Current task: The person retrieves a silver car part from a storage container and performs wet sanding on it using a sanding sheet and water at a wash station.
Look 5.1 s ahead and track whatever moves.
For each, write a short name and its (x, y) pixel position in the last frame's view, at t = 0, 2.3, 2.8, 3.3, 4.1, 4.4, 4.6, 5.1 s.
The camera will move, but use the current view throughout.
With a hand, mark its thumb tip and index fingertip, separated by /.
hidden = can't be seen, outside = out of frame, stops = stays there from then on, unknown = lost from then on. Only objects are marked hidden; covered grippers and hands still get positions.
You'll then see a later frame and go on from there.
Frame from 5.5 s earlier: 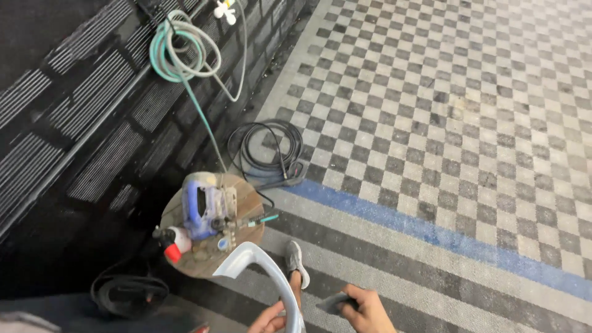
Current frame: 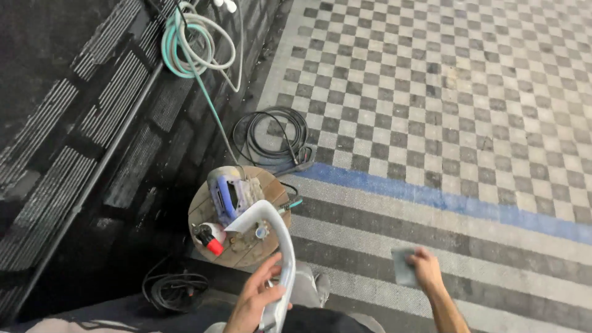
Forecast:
curved silver car trim: (287, 273) hidden hidden (302, 26) outside outside outside outside
dark sanding sheet with blue backing: (405, 267) (233, 4) outside outside outside outside outside outside
right hand: (406, 259)/(405, 255) outside/(233, 0) outside outside outside outside outside outside

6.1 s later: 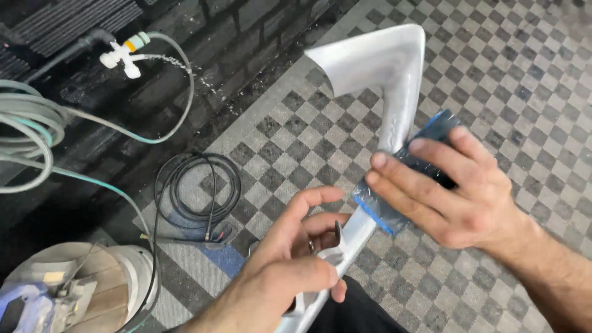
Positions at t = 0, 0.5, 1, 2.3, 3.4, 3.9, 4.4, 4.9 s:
curved silver car trim: (338, 259) (344, 272) (355, 263) (356, 276) (347, 278) (359, 271) (361, 273) (366, 285)
dark sanding sheet with blue backing: (412, 171) (423, 183) (409, 216) (428, 200) (394, 240) (422, 208) (423, 203) (416, 204)
left hand: (332, 285)/(348, 200) (324, 310)/(353, 223) (329, 309)/(358, 219) (327, 325)/(346, 235) (323, 316)/(343, 241) (334, 318)/(349, 245) (343, 321)/(351, 249) (342, 315)/(346, 256)
right hand: (370, 196)/(361, 199) (390, 211)/(369, 213) (389, 243)/(367, 243) (393, 230)/(369, 240) (392, 236)/(365, 223) (419, 224)/(383, 218) (428, 211)/(385, 222) (410, 225)/(374, 232)

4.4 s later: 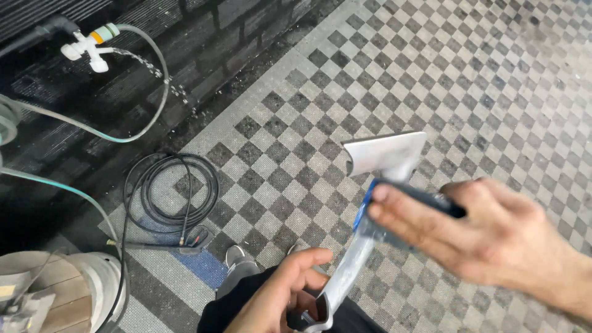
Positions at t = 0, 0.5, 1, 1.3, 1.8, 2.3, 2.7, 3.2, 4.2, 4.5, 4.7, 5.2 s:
curved silver car trim: (342, 279) (347, 291) (344, 288) (341, 286) (338, 292) (339, 299) (339, 292) (334, 303) (348, 293) (343, 308) (342, 306) (338, 299)
dark sanding sheet with blue backing: (402, 211) (397, 213) (399, 204) (380, 228) (366, 254) (370, 265) (367, 257) (366, 266) (399, 232) (386, 268) (384, 267) (396, 247)
left hand: (325, 328)/(333, 255) (324, 323)/(328, 262) (327, 329)/(329, 256) (323, 332)/(324, 253) outside/(325, 249) outside/(325, 241) (315, 329)/(321, 235) (318, 330)/(319, 248) outside/(331, 261) (326, 329)/(329, 258) (325, 331)/(326, 260) (317, 331)/(321, 262)
right hand: (407, 219)/(367, 230) (391, 233)/(356, 241) (406, 213)/(365, 232) (397, 222)/(356, 227) (384, 249)/(351, 246) (397, 252)/(352, 246) (381, 230)/(346, 238) (391, 253)/(349, 251) (417, 234)/(378, 231) (405, 250)/(364, 248) (396, 250)/(365, 248) (391, 247)/(362, 258)

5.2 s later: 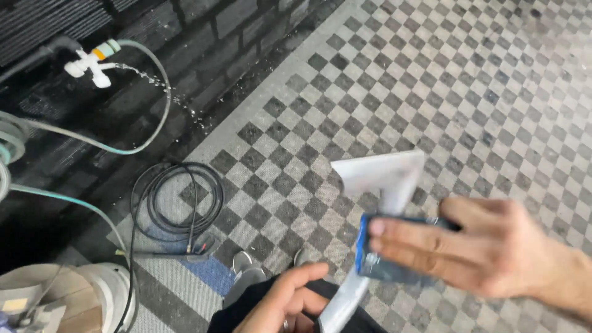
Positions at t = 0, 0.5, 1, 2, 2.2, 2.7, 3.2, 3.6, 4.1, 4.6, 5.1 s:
curved silver car trim: (344, 301) (342, 295) (352, 296) (100, 211) (74, 184) (73, 118) (127, 45) (181, 44) (120, 14) outside outside
dark sanding sheet with blue backing: (400, 248) (388, 234) (412, 177) (158, 74) (137, 70) (158, 69) (274, 81) (335, 118) (340, 101) (339, 98) (327, 91)
left hand: outside/(326, 264) outside/(319, 270) outside/(331, 284) (117, 194)/(113, 186) (91, 168)/(90, 163) (89, 107)/(98, 98) (147, 39)/(181, 36) (209, 54)/(249, 48) (156, 25)/(218, 25) (122, 11)/(197, 17) outside/(208, 0)
right hand: (395, 247)/(366, 260) (395, 233)/(372, 230) (399, 214)/(402, 160) (159, 81)/(168, 71) (135, 71)/(139, 68) (170, 68)/(162, 66) (271, 109)/(252, 99) (324, 150)/(313, 140) (328, 128)/(311, 124) (326, 128)/(307, 123) (324, 123)/(302, 118)

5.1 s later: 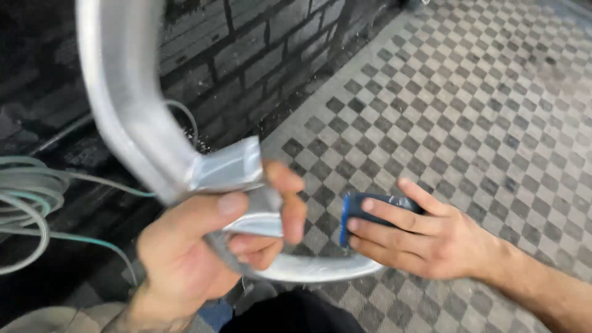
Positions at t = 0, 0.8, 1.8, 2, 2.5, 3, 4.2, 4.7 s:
curved silver car trim: (204, 185) (221, 178) (233, 159) (245, 165) (253, 189) (253, 187) (206, 175) (223, 221)
dark sanding sheet with blue backing: (377, 216) (355, 214) (371, 212) (362, 207) (364, 226) (365, 226) (381, 229) (320, 287)
left hand: (232, 207)/(291, 193) (250, 192)/(305, 184) (259, 169)/(306, 165) (270, 182)/(319, 178) (280, 206)/(323, 194) (277, 208)/(321, 200) (224, 205)/(275, 196) (252, 238)/(286, 219)
right hand: (374, 249)/(352, 243) (358, 246)/(336, 237) (358, 239)/(340, 229) (361, 243)/(341, 230) (361, 267)/(342, 245) (362, 269)/(345, 248) (373, 261)/(356, 256) (334, 323)/(317, 307)

